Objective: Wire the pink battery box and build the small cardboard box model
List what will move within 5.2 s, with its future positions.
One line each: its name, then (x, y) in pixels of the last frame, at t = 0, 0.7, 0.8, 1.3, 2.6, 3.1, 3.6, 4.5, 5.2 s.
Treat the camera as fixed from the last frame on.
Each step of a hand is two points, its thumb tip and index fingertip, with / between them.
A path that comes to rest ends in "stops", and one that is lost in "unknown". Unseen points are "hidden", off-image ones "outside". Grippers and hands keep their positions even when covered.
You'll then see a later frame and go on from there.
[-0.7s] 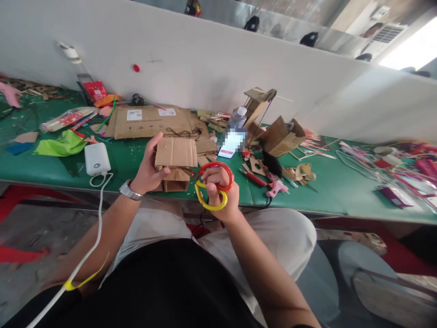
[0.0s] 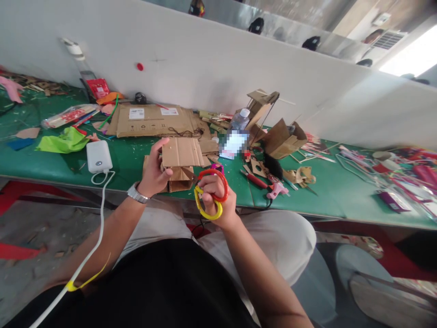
small cardboard box model: (180, 161) (181, 161) (181, 161) (181, 162) (162, 155) (149, 156) (154, 150) (189, 156) (187, 157)
red and yellow scissors: (203, 187) (209, 193) (209, 193) (188, 196) (196, 204) (210, 198) (244, 186) (237, 183) (237, 183)
left hand: (171, 171)/(168, 141) (171, 174)/(169, 142) (172, 174)/(168, 141) (172, 174)/(168, 142) (159, 168)/(152, 140) (106, 157)/(135, 130) (133, 164)/(148, 135) (184, 161)/(181, 138) (184, 163)/(176, 142)
right hand: (203, 193)/(203, 196) (214, 202)/(215, 195) (211, 203)/(213, 196) (200, 228)/(182, 216) (195, 212)/(199, 207) (207, 208)/(211, 202) (241, 190)/(243, 185) (244, 171)/(248, 168) (266, 169)/(270, 165)

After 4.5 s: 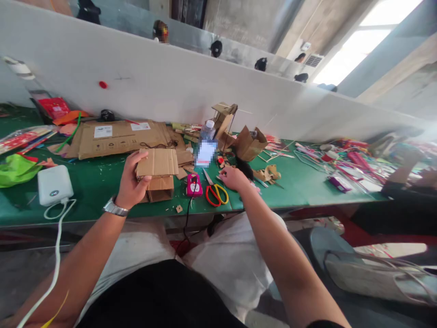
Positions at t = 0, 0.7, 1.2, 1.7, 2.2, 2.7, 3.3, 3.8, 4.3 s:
small cardboard box model: (158, 171) (159, 171) (147, 173) (147, 176) (154, 173) (155, 173) (139, 165) (141, 161) (142, 162)
left hand: (151, 177)/(147, 154) (154, 178)/(144, 158) (138, 177)/(138, 170) (136, 183)/(137, 179) (148, 186)/(145, 176) (151, 187)/(149, 178) (151, 185)/(129, 161) (153, 186)/(134, 160) (149, 183)/(134, 162)
right hand: (219, 176)/(222, 173) (239, 172)/(241, 168) (225, 175)/(229, 173) (217, 180)/(218, 176) (213, 180)/(214, 177) (214, 179)/(216, 178) (175, 134)/(177, 129) (178, 126)/(181, 122) unknown

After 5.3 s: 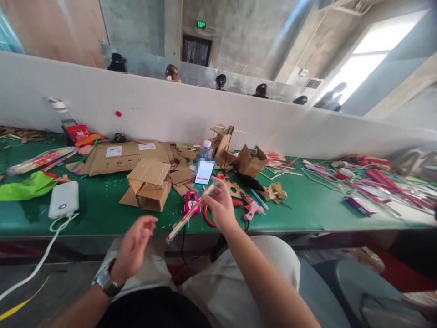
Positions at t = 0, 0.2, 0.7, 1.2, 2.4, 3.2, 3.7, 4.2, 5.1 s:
small cardboard box model: (150, 183) (150, 183) (150, 183) (150, 183) (150, 183) (150, 183) (150, 183) (150, 179) (159, 190)
red and clear chopstick packet: (190, 213) (178, 222) (178, 226) (178, 225) (173, 234) (110, 190) stops
wooden chopstick: hidden hidden hidden (188, 210) (198, 205) (206, 197) (206, 194) (202, 197) (194, 199)
left hand: (147, 224)/(153, 222) (169, 242)/(168, 257) (172, 238)/(168, 253) (172, 237)/(169, 252) (164, 242)/(165, 260) (117, 202)/(109, 191) (147, 206)/(147, 201) (151, 186)/(154, 188) (160, 203)/(166, 204)
right hand: (204, 194)/(212, 181) (184, 207)/(187, 196) (189, 201)/(184, 212) (193, 195)/(185, 202) (215, 179)/(213, 184) (223, 177)/(219, 178) (219, 182)/(214, 183) (212, 188)/(207, 187) (211, 199)/(207, 199)

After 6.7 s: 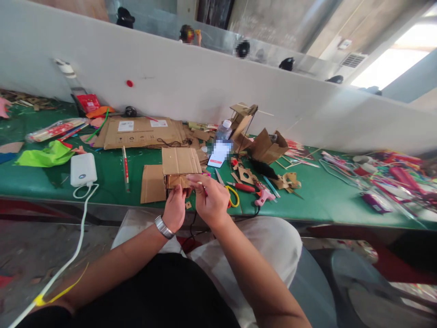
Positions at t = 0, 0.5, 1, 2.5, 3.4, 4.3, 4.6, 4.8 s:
small cardboard box model: (179, 170) (178, 169) (178, 169) (179, 171) hidden (161, 171) (175, 187) (181, 199)
wooden chopstick: (195, 180) (192, 176) (192, 184) (209, 199) (199, 205) (209, 181) (220, 200) (219, 204)
left hand: (178, 185)/(185, 183) (184, 188)/(187, 181) (178, 184)/(187, 180) (184, 201)/(186, 192) unknown
right hand: (197, 181)/(185, 176) (185, 173)/(188, 175) (184, 180)/(186, 181) (212, 190)/(203, 188) (195, 193)/(187, 189) (209, 186)/(209, 188) (219, 183)/(216, 180) (218, 186)/(214, 180)

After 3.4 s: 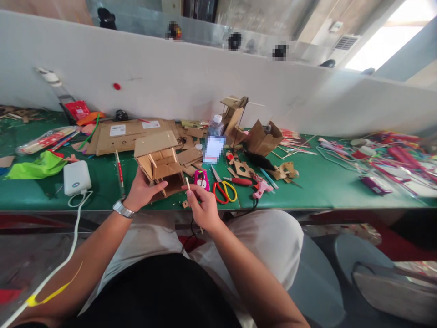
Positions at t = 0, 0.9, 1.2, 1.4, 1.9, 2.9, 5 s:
small cardboard box model: hidden (146, 172) (161, 187) (168, 198) (178, 203) (170, 195) hidden
wooden chopstick: (194, 203) (201, 178) (213, 196) (212, 200) (202, 210) (231, 187) (201, 192)
right hand: (188, 191)/(181, 188) (202, 183)/(202, 185) (211, 180)/(208, 176) (210, 183)/(206, 176) (196, 190)/(191, 186) (216, 177)/(211, 174) (187, 180)/(176, 183)

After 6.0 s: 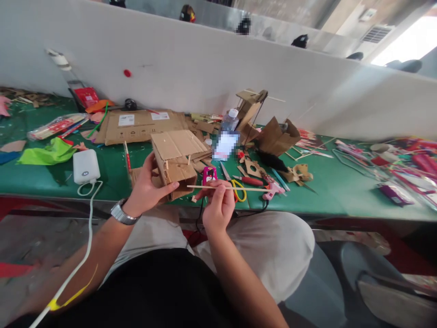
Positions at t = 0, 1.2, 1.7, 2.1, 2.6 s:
small cardboard box model: (176, 160) hidden (167, 165) (174, 164) (166, 164)
wooden chopstick: (227, 189) (202, 160) (201, 162) (195, 164) (203, 168)
right hand: (221, 185)/(210, 187) (198, 155)/(195, 164) (193, 168)/(189, 161) (187, 179)/(194, 164) (197, 178)/(201, 168)

